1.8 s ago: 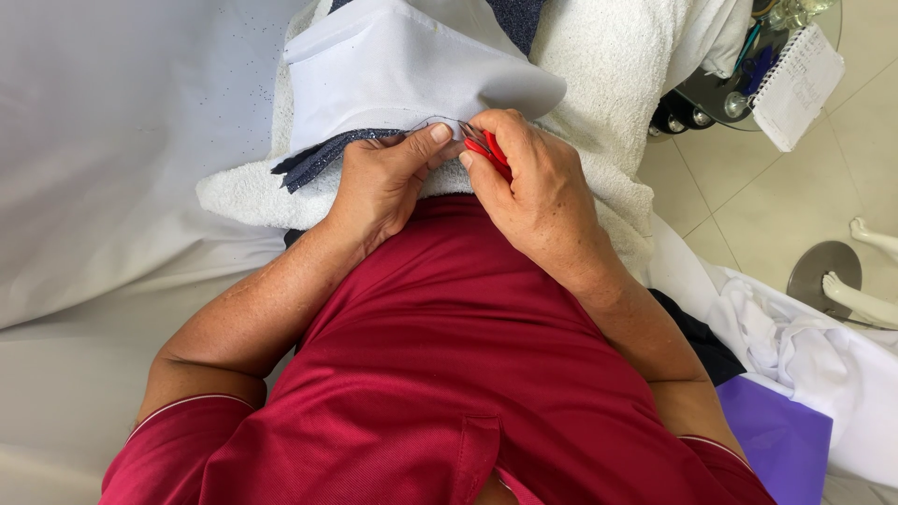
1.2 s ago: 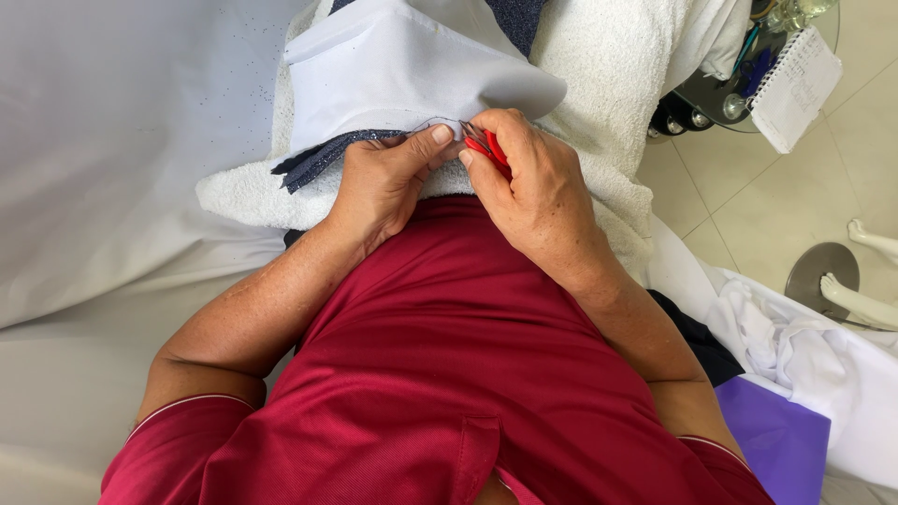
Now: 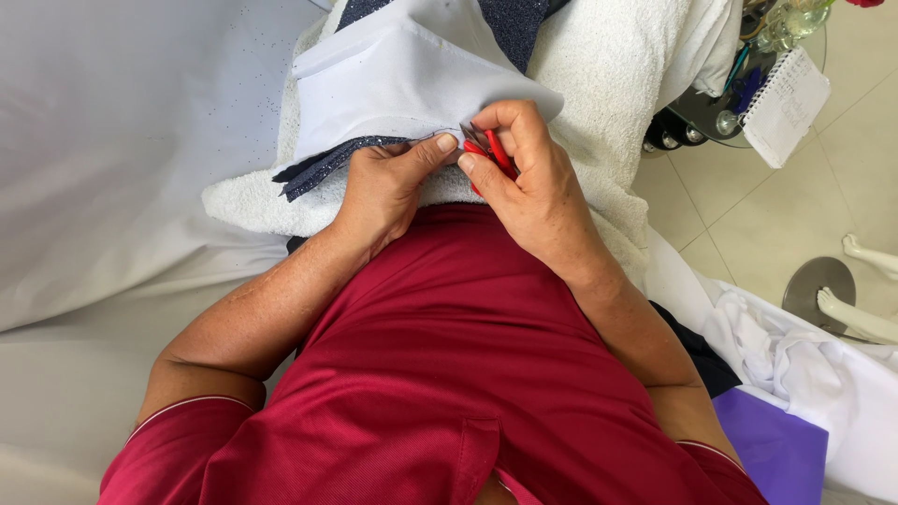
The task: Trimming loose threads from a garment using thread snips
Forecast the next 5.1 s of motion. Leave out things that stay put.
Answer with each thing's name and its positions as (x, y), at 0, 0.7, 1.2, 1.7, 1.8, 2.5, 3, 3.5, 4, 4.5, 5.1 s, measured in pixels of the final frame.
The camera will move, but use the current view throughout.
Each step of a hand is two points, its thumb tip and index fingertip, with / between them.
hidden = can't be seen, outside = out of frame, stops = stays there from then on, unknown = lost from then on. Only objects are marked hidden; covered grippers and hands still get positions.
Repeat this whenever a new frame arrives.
red thread snips: (487, 150) (484, 147) (485, 136) (522, 119) (530, 115) (583, 90) (497, 159) (493, 156) stops
navy sparkly garment with white lining: (413, 81) (405, 81) (398, 74) (409, 59) (404, 52) (397, 83) (404, 82) stops
left hand: (467, 127)/(458, 141) (455, 145)/(459, 134) (464, 138)/(409, 172) (451, 124)/(435, 160) (440, 131)/(420, 167) (462, 148)/(459, 163) (456, 143)/(465, 143) (460, 146)/(465, 136) stops
right hand: (466, 160)/(477, 126) (479, 152)/(474, 84) (463, 126)/(468, 137) outside outside (554, 98)/(559, 68) (480, 173)/(484, 140) (476, 168)/(483, 148) (474, 172)/(481, 148) (474, 173)/(481, 150) (474, 171)/(483, 158)

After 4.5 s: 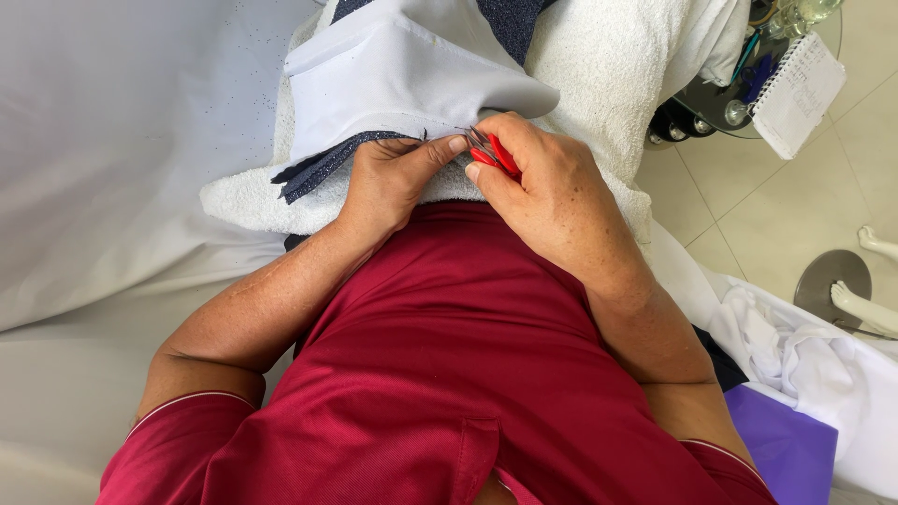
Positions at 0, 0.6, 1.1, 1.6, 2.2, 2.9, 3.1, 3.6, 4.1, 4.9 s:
left hand: (464, 147)/(468, 135) (463, 145)/(468, 135) (464, 142)/(468, 140) (464, 143)/(468, 139) (460, 142)/(459, 147) stops

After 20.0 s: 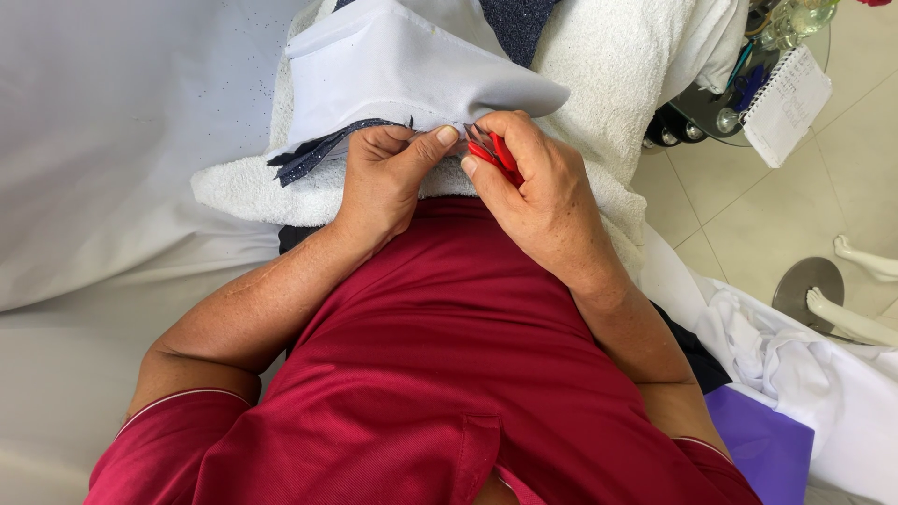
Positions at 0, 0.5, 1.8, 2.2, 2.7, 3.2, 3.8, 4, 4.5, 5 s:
left hand: (460, 128)/(445, 144) (460, 130)/(443, 149) (459, 132)/(444, 151) (459, 134)/(443, 153) (460, 132)/(446, 154) (455, 127)/(441, 158) (462, 137)/(409, 181) (462, 134)/(415, 178) (458, 130)/(461, 133) (463, 135)/(468, 133)
right hand: (472, 155)/(475, 134) (471, 151)/(476, 133) (469, 157)/(473, 136) (471, 157)/(473, 139) (471, 157)/(473, 139) (469, 153)/(473, 134) (480, 153)/(494, 60) (483, 155)/(495, 56) (488, 149)/(492, 56) (487, 147)/(488, 53)

